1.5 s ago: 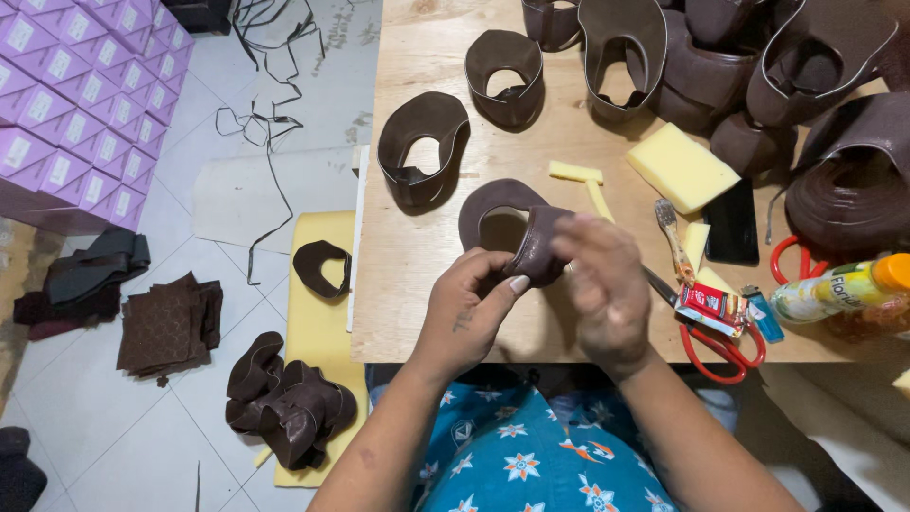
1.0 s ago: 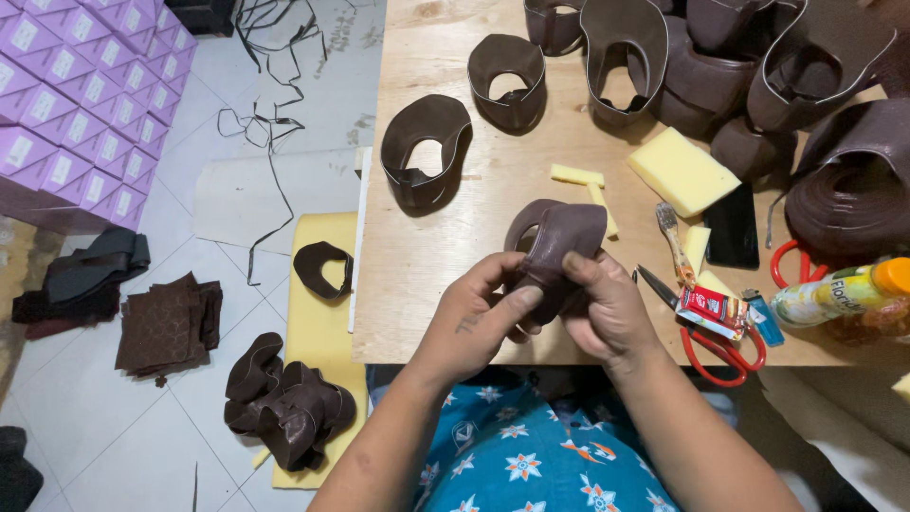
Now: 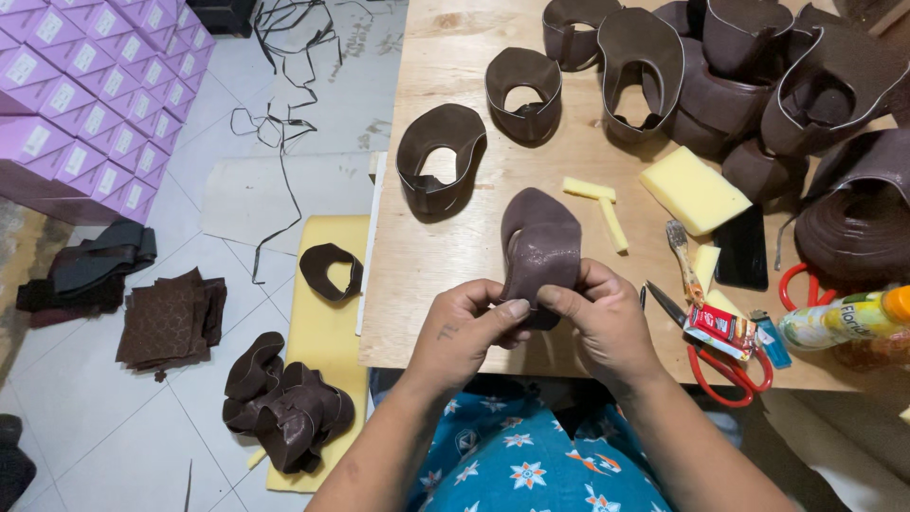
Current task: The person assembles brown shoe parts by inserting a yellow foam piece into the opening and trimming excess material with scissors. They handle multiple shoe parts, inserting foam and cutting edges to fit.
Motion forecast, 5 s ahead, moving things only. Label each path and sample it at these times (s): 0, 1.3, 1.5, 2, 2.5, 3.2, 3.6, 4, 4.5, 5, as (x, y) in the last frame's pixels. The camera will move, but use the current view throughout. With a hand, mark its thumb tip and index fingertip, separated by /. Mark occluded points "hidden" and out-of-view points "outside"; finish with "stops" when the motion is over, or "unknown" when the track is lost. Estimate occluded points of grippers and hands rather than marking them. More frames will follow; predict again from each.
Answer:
brown leather shoe upper: (540, 253) (285, 247) (286, 280) (320, 275) stops
brown leather shoe upper: (574, 31) (574, 31) (574, 31) (574, 31) (574, 31) (574, 31) (578, 22) (550, 41) (494, 236) (490, 244)
left hand: (524, 304)/(527, 308) (295, 316)/(298, 323) (291, 322)/(297, 324) (292, 294)/(319, 296) (460, 256)/(458, 245) (509, 267)/(495, 269) (512, 279)/(497, 279) (509, 264)/(496, 261) (430, 264)/(460, 252) (545, 322)/(538, 301)
right hand: (550, 296)/(546, 278) (471, 320)/(467, 299) (473, 325)/(475, 298) (480, 324)/(481, 300) (496, 295)/(498, 281) (579, 64)/(582, 41) (565, 48)/(571, 33) (596, 58)/(592, 47) (565, 313)/(563, 299) (564, 343)/(563, 329)

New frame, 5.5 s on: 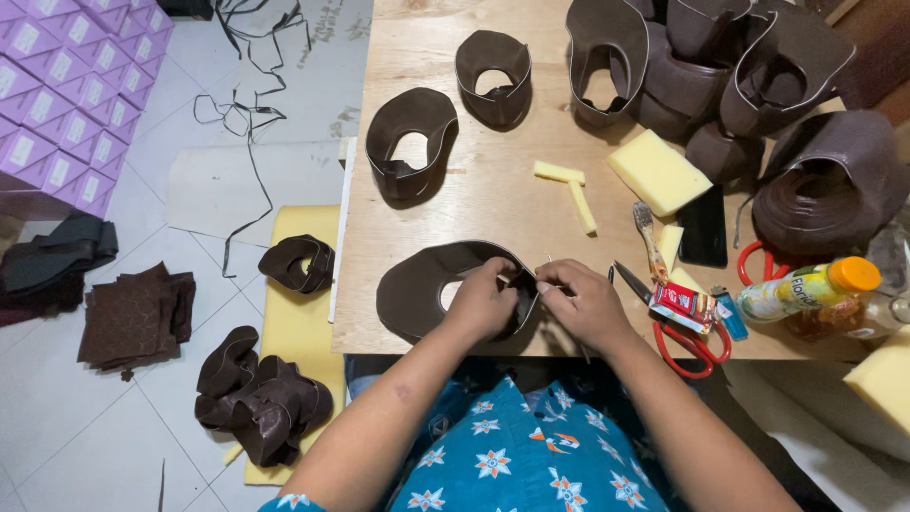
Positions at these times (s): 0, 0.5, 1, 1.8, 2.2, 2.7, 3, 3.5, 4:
brown leather shoe upper: (448, 292) (459, 295) (458, 299) (457, 306) (456, 300) (460, 303) (461, 305) (465, 301) (467, 298)
left hand: (515, 288)/(513, 270) (506, 270)/(500, 274) (513, 277)/(509, 272) (513, 276)/(495, 265) (519, 288)/(506, 267) (524, 294)/(514, 263) (529, 290)/(518, 270) (524, 287)/(516, 267) (528, 267)/(515, 247)
right hand: (544, 289)/(541, 280) (544, 249)/(549, 239) (537, 251)/(538, 235) (524, 272)/(525, 249) (521, 278)/(529, 244) (534, 277)/(525, 262) (532, 276)/(533, 264) (530, 269)/(530, 255) (575, 219)/(594, 202)

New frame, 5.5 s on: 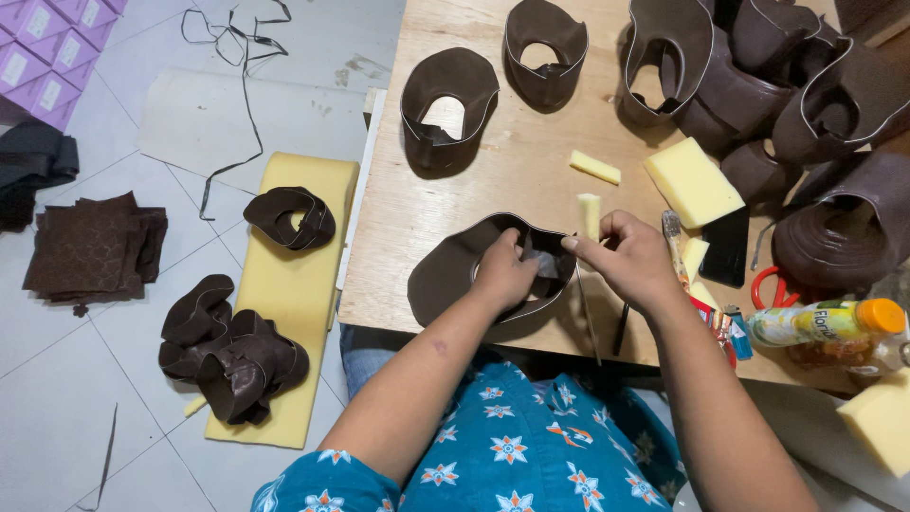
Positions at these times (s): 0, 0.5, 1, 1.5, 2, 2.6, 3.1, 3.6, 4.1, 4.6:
brown leather shoe upper: (476, 270) (474, 269) (475, 268) (481, 271) (482, 275) (486, 278) (486, 279) stops
yellow foam strip: (589, 219) (534, 250) (548, 249) (555, 256) (557, 278) (559, 266) (559, 257) stops
left hand: (539, 258)/(522, 237) (535, 262)/(518, 233) (538, 261)/(527, 249) (547, 263)/(536, 253) (550, 279)/(541, 267) (553, 279)/(543, 256) (546, 272)/(538, 258) (554, 276)/(542, 295) (554, 280)/(546, 285) (547, 279)/(543, 259)
right hand: (572, 247)/(592, 248) (539, 265)/(560, 258) (560, 261)/(568, 252) (558, 250)/(568, 240) (553, 249)/(567, 235) (556, 271)/(564, 262) (562, 279)/(577, 277) (574, 268)/(582, 270) (567, 277)/(580, 275) (565, 274)/(591, 225)

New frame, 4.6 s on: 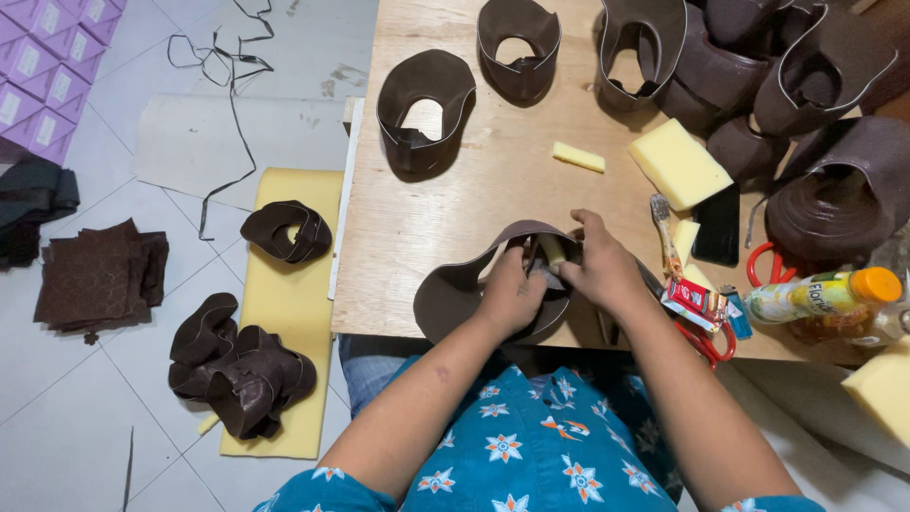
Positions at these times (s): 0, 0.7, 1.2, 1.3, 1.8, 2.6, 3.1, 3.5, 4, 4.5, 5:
brown leather shoe upper: (483, 283) (468, 273) (470, 276) (470, 275) (468, 283) (469, 292) (468, 293) (467, 299) (470, 298) (511, 317) (493, 324)
yellow foam strip: (552, 252) (543, 274) hidden hidden hidden hidden (538, 271) hidden hidden hidden hidden
left hand: (539, 273)/(533, 253) (545, 267)/(536, 262) (531, 247)/(533, 253) (529, 247)/(525, 247) (533, 254)/(533, 254) (528, 268)/(517, 268) (527, 268)/(525, 269) (526, 264)/(526, 272) (517, 238)/(538, 264) (545, 251)/(549, 213) (505, 266)/(493, 242)
right hand: (556, 267)/(579, 215) (544, 262)/(543, 233) (545, 263)/(548, 248) (542, 264)/(544, 249) (548, 252)/(558, 232) (545, 261)/(559, 244) (543, 264)/(557, 247) (545, 269)/(548, 257) (538, 270)/(538, 259) (544, 251)/(545, 241) (528, 248)/(531, 230)

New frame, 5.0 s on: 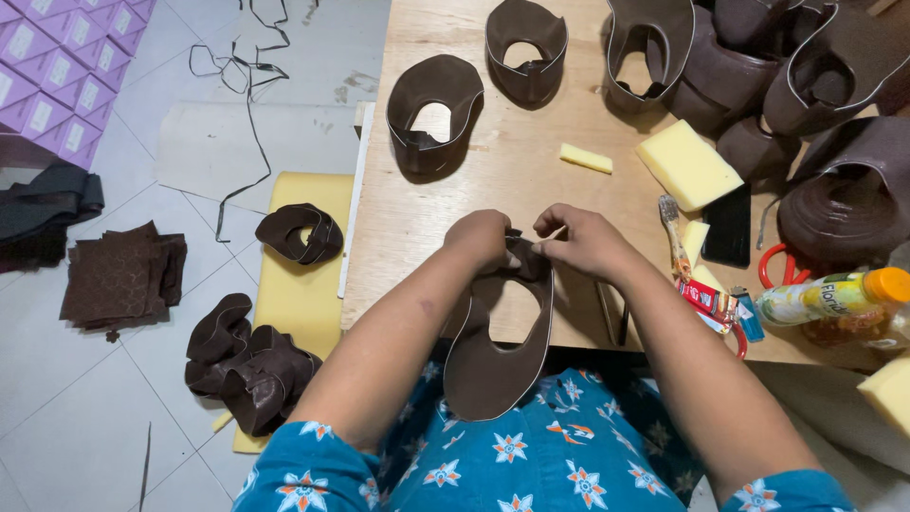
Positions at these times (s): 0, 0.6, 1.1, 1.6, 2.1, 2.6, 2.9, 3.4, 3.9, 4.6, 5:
brown leather shoe upper: (500, 324) (542, 331) (543, 333) (544, 330) (547, 332) (548, 333) (546, 332) (550, 325) (539, 322) stops
left hand: (513, 267)/(501, 243) (512, 280)/(507, 258) (513, 289)/(511, 264) (511, 287)/(507, 268) (518, 279)/(508, 266) (518, 275)/(511, 266) (516, 276)/(510, 266) (506, 270)/(504, 253) (494, 259)/(504, 252) (496, 261)/(503, 254) (514, 266)/(511, 241)
right hand: (536, 249)/(539, 231) (545, 282)/(542, 257) (535, 287)/(534, 262) (536, 282)/(538, 265) (541, 277)/(550, 258) (548, 271)/(548, 260) (541, 274)/(548, 264) (553, 260)/(563, 254) (553, 261)/(540, 236) (537, 264)/(541, 253) (545, 271)/(548, 262)

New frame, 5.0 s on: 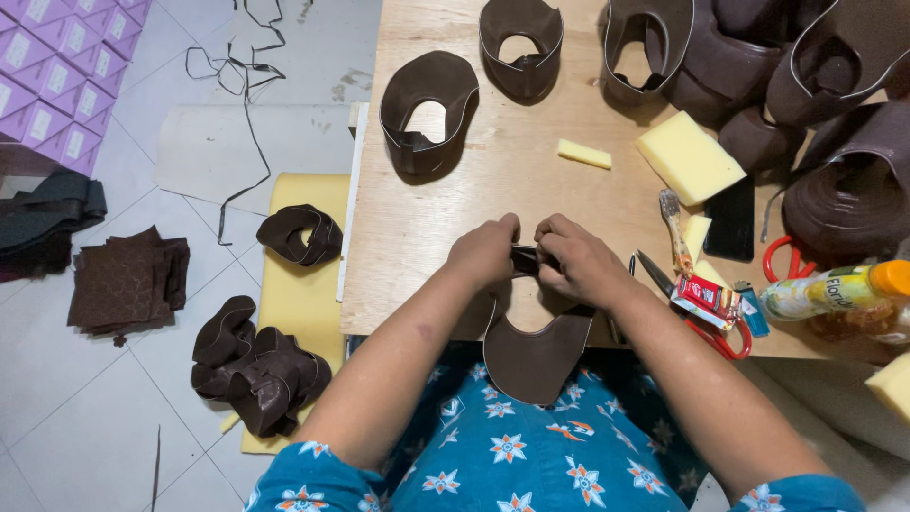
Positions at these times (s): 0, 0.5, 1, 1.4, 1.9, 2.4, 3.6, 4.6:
brown leather shoe upper: (536, 323) (528, 323) (527, 323) (527, 320) (525, 317) (527, 315) (538, 225) (558, 245)
left hand: (514, 264)/(510, 239) (519, 264)/(536, 254) (520, 266)/(525, 260) (518, 261)/(529, 249) (525, 270)/(525, 237) (527, 254)/(518, 245) (516, 187)/(505, 168) (520, 248)/(518, 235)
right hand: (544, 269)/(548, 260) (548, 269)/(548, 259) (541, 252)/(538, 247) (546, 254)/(537, 245) (544, 254)/(548, 241) (545, 257)/(546, 243) (579, 221)/(591, 210) (546, 245)/(533, 242)

